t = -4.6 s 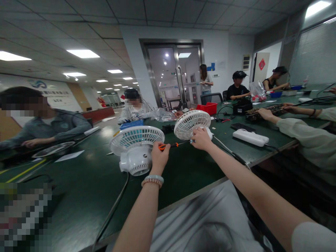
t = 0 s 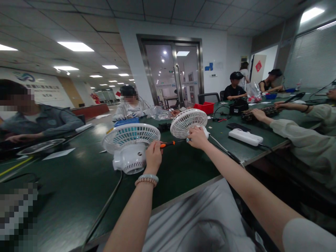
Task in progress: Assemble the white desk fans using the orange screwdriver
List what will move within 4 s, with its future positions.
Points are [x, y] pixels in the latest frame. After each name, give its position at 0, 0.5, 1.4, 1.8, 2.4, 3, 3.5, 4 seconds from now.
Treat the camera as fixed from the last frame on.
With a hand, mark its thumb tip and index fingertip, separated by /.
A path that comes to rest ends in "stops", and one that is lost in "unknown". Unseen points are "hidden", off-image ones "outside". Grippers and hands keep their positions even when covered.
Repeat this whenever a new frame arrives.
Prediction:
orange screwdriver: [166, 144] [168, 143] [168, 145] [167, 145] [167, 145] [168, 145] [168, 146] [176, 160]
left hand: [159, 143]/[163, 144] [159, 142]/[164, 143] [160, 142]/[163, 146] [160, 142]/[161, 143] [159, 145]/[161, 142] [159, 144]/[160, 142] [168, 143]/[166, 147] [181, 160]/[178, 163]

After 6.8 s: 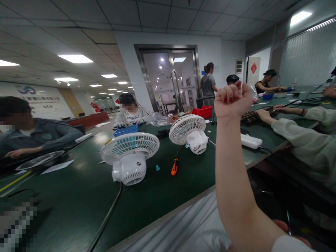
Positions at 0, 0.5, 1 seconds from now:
right hand: [247, 76]/[239, 85] [236, 79]/[227, 84] [195, 102]/[192, 104]

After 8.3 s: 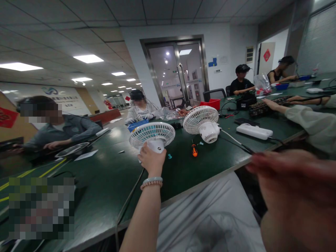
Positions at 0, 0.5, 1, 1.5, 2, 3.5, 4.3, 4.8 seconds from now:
small teal knob: [170, 156] [170, 156] [170, 156] hidden hidden [170, 147] [164, 146] [163, 151]
left hand: [164, 150]/[146, 144] [165, 150]/[146, 144] [165, 151]/[147, 145] [165, 153]/[147, 146] [164, 154]/[147, 147] [165, 154]/[147, 148] [160, 154]/[147, 149] [157, 152]/[146, 149]

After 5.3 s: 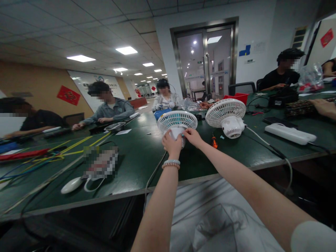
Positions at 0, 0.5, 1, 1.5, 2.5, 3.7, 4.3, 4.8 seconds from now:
left hand: [179, 135]/[169, 131] [181, 138]/[175, 130] [183, 137]/[182, 134] stops
right hand: [183, 132]/[184, 135] [182, 132]/[185, 135] [186, 128]/[187, 133] [196, 142]/[194, 142] [187, 134]/[184, 134] stops

